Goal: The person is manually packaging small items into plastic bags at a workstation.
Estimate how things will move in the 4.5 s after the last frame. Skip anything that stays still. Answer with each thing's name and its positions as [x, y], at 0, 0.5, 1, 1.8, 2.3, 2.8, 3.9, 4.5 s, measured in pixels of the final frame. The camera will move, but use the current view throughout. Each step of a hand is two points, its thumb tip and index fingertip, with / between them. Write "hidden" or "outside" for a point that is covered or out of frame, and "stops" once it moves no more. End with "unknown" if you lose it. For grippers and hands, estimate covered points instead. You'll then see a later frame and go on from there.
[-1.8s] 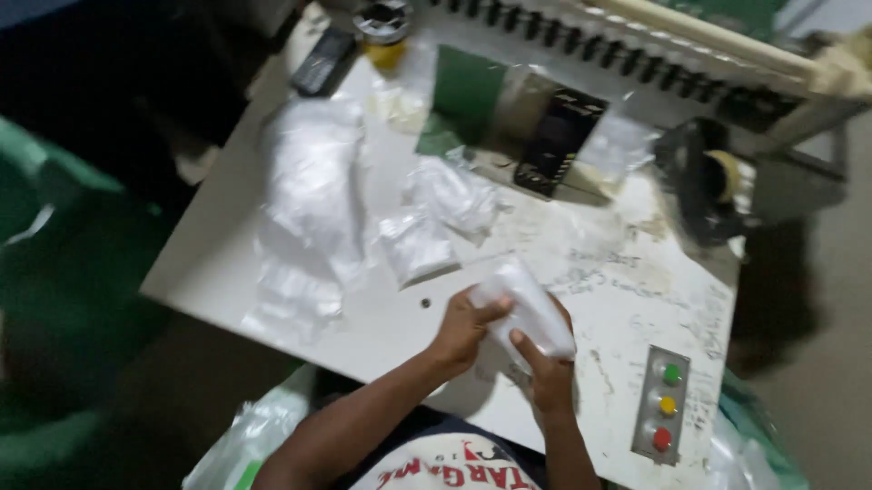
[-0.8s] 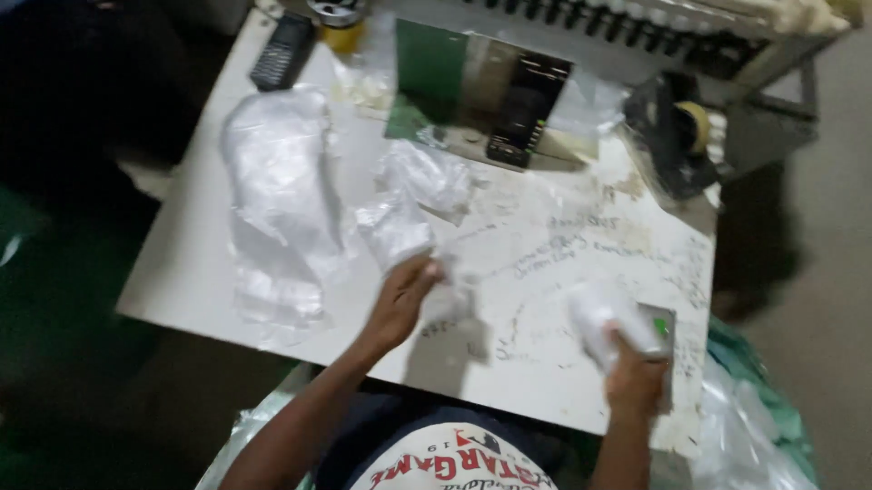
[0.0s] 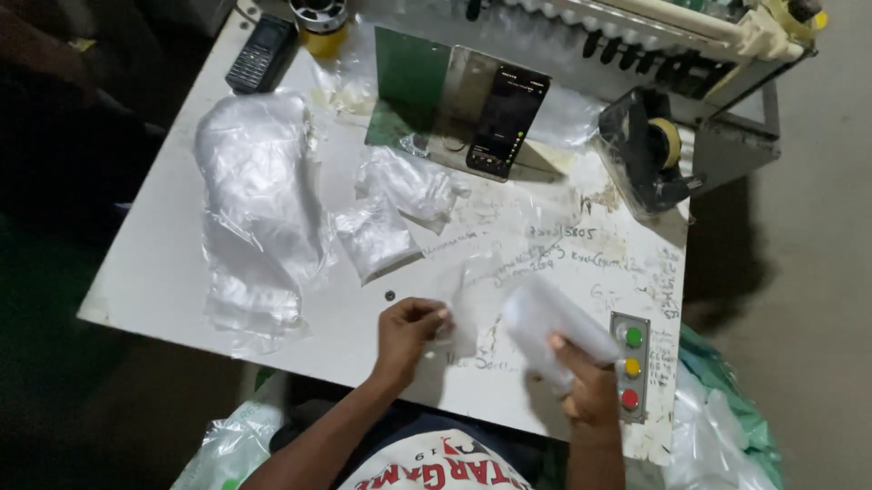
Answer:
folded bundle of clear plastic bags: [553, 331] [510, 319] [525, 283] [476, 280] [477, 314] [447, 308] [451, 368] [448, 364]
clear plastic wrapper bag: [463, 302] [498, 301] [519, 286] [476, 280] [477, 314] [447, 308] [451, 368] [448, 364]
left hand: [445, 313]/[444, 309] [463, 302]/[486, 272] [526, 299]/[527, 298] [499, 339]/[510, 326] [469, 306]/[472, 268] [469, 331]/[478, 290] [447, 344]/[439, 331] [441, 342]/[434, 337]
right hand: [555, 339]/[561, 320] [497, 349]/[503, 307] [528, 304]/[541, 294] [518, 281]/[491, 286] [491, 262]/[490, 229] [498, 253]/[478, 227] [465, 332]/[458, 320] [457, 336]/[470, 342]

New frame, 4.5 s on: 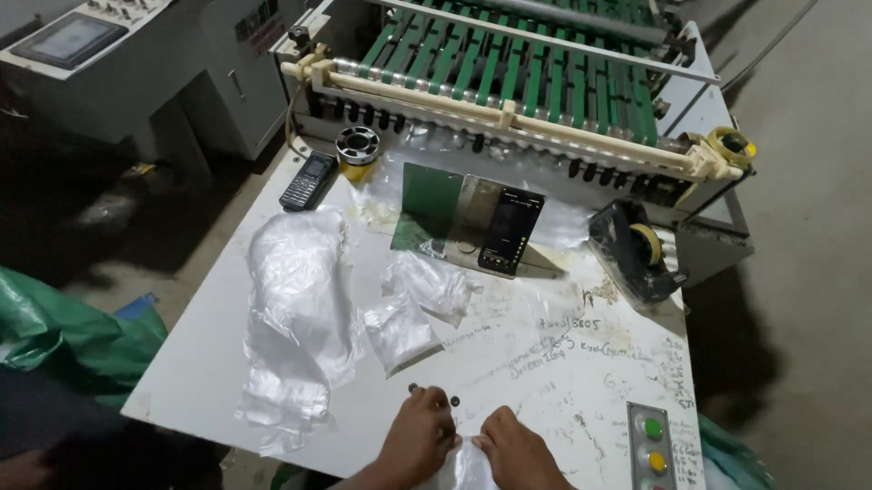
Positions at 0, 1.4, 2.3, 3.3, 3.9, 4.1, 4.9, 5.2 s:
folded bundle of clear plastic bags: [467, 467] [481, 369] [398, 336] outside hidden hidden hidden hidden
small wrapped packet of plastic bags: [401, 333] [401, 333] [397, 350] outside hidden hidden hidden hidden
small wrapped packet of plastic bags: [431, 284] [431, 284] [431, 284] [431, 284] [455, 346] [448, 343] [430, 307] [430, 307]
folded bundle of clear plastic bags: hidden hidden hidden hidden [380, 190] [380, 190] [405, 168] [368, 154]
folded bundle of clear plastic bags: hidden hidden hidden hidden [557, 223] [557, 223] [545, 201] [566, 233]
clear plastic wrapper bag: [467, 467] [481, 369] [398, 336] outside hidden hidden hidden hidden
left hand: [460, 442]/[453, 437] [498, 399]/[499, 402] [385, 315]/[379, 301] [433, 331]/[435, 322] [446, 361]/[445, 325] [443, 346]/[442, 314] [408, 180]/[402, 188] [379, 180]/[364, 171]
right hand: [475, 436]/[489, 443] [611, 355]/[608, 358] [394, 338]/[413, 313] outside [390, 350]/[405, 306] [430, 347]/[452, 305] [535, 219]/[543, 221] [570, 249]/[574, 231]

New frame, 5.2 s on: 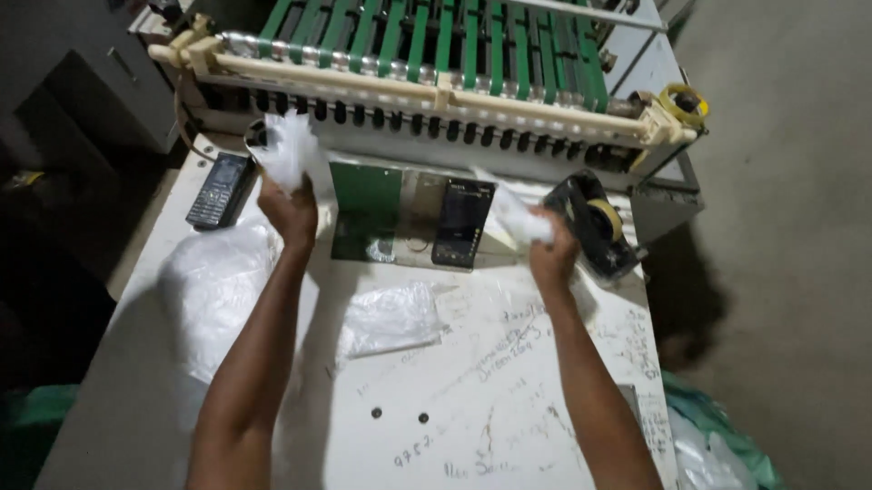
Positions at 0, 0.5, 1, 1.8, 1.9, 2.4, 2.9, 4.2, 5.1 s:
folded bundle of clear plastic bags: [287, 152] [432, 423] [470, 390] [413, 395] [426, 405] [447, 422] [454, 463] [509, 437] [482, 425]
folded bundle of clear plastic bags: [520, 218] [533, 313] stops
clear plastic wrapper bag: hidden hidden hidden hidden hidden hidden [223, 449] [416, 407] [470, 413]
left hand: [309, 178]/[289, 170] [420, 369]/[426, 350] [438, 392]/[438, 363] [392, 380]/[354, 360] [401, 399]/[375, 386] [374, 431]/[361, 396] [257, 430]/[255, 425] [384, 414]/[374, 396] [452, 428]/[458, 413]
right hand: [527, 232]/[529, 213] [442, 404]/[440, 367] [493, 382]/[494, 385] [432, 409]/[425, 385] [433, 407]/[433, 386] [456, 427]/[458, 408] [465, 459]/[462, 430] [515, 441]/[520, 416] [492, 428]/[492, 405]

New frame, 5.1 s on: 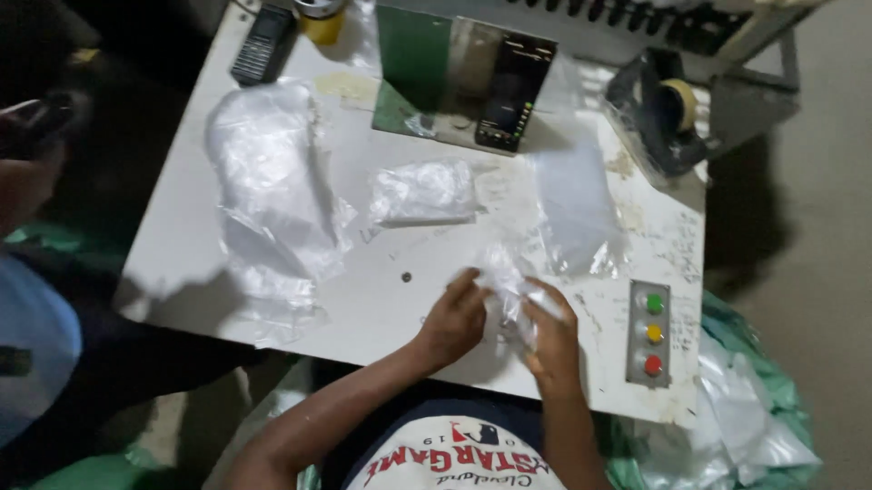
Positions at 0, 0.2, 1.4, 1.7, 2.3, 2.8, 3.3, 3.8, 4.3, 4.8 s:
folded bundle of clear plastic bags: [514, 293] [524, 286] [492, 270] [482, 269] [451, 326] [451, 354] [447, 356] [442, 279] [454, 282] [445, 281]
clear plastic wrapper bag: [501, 289] [518, 279] [492, 270] [482, 269] [451, 326] [451, 354] [447, 356] [442, 279] [454, 282] [445, 281]
left hand: [483, 302]/[490, 286] [495, 285]/[494, 283] [484, 295]/[487, 265] [490, 288]/[497, 253] [423, 299]/[414, 281] [441, 326]/[438, 315] [442, 331]/[430, 337] [438, 291]/[433, 288] [477, 299]/[476, 306] [429, 260]/[438, 266]
right hand: [521, 304]/[524, 285] [529, 291]/[534, 276] [563, 264]/[567, 233] [519, 273]/[513, 248] [529, 298]/[526, 291] [466, 316]/[458, 305] [491, 322]/[485, 317] [707, 114]/[702, 128] [608, 240]/[604, 240] [507, 281]/[507, 286]

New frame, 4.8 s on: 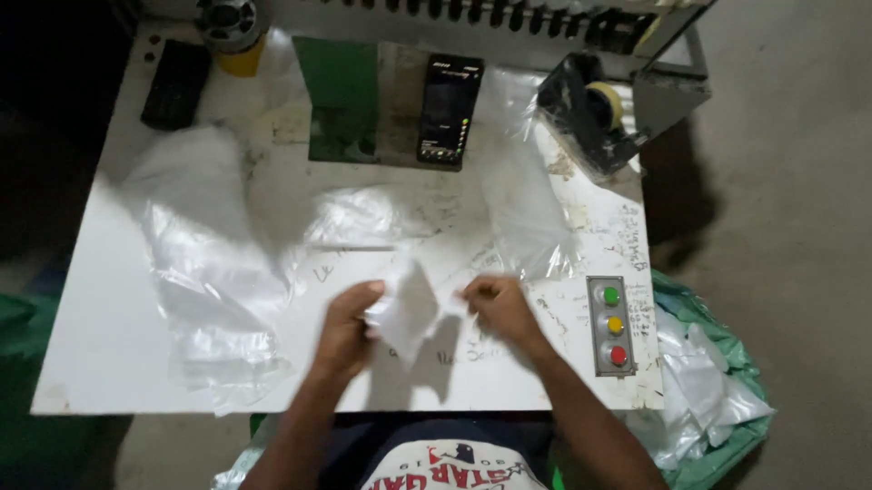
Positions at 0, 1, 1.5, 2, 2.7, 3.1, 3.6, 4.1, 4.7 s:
folded bundle of clear plastic bags: [403, 308] [330, 275] stops
folded bundle of clear plastic bags: [529, 207] [474, 326] [455, 289] [446, 277] [487, 302] [470, 317] [548, 298] [494, 320] [471, 329]
clear plastic wrapper bag: [403, 308] [330, 275] stops
clear plastic wrapper bag: hidden hidden hidden hidden hidden [225, 351] [354, 290] [434, 316] [463, 355]
left hand: [384, 289]/[394, 293] [480, 318]/[472, 308] [441, 315]/[428, 308] [418, 283]/[381, 262] [273, 307]/[259, 311] [223, 314]/[207, 313] [341, 306]/[344, 301] [400, 290]/[430, 310] [446, 318]/[443, 314]
right hand: [465, 295]/[466, 300] [484, 300]/[475, 310] [491, 296]/[480, 285] [453, 305]/[448, 284] [479, 318]/[486, 295] [473, 330]/[472, 302] [547, 312]/[548, 288] [526, 351]/[491, 318] [485, 334]/[490, 311]

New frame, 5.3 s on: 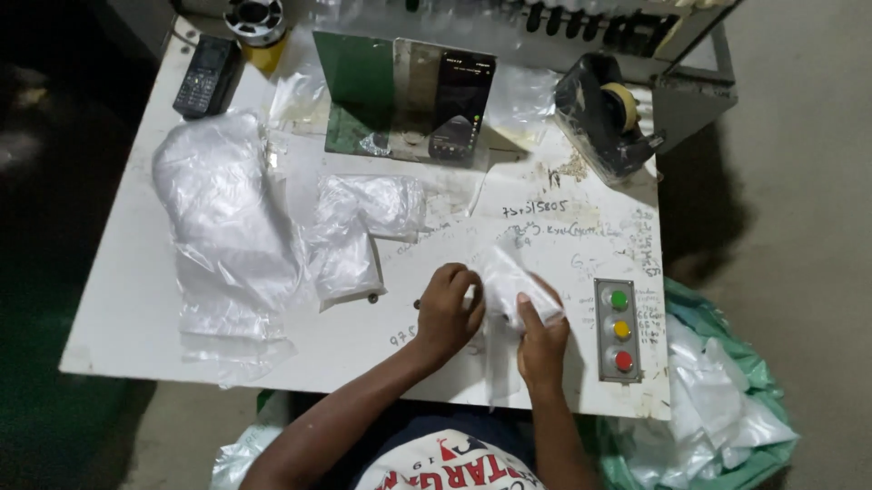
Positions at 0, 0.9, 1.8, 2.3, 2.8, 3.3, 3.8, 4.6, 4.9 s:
folded bundle of clear plastic bags: [519, 289] [446, 296] [487, 294] [454, 348] [452, 366] [443, 363] [433, 286] [430, 301] [336, 257]
clear plastic wrapper bag: [501, 313] [446, 296] [487, 294] [454, 348] [452, 366] [443, 363] [433, 286] [430, 301] [336, 257]
left hand: [477, 287]/[481, 280] [443, 283]/[451, 254] [466, 308]/[472, 314] [445, 317]/[435, 300] [440, 334]/[435, 336] [434, 337]/[418, 344] [425, 297]/[423, 288] [425, 290]/[428, 299] [308, 238]/[310, 240]
right hand: [514, 299]/[517, 280] [468, 276]/[455, 269] [526, 289]/[529, 253] [464, 315]/[467, 294] [458, 336]/[463, 332] [484, 321]/[478, 321] [647, 119]/[645, 125] [436, 292]/[448, 290] [360, 270]/[380, 248]

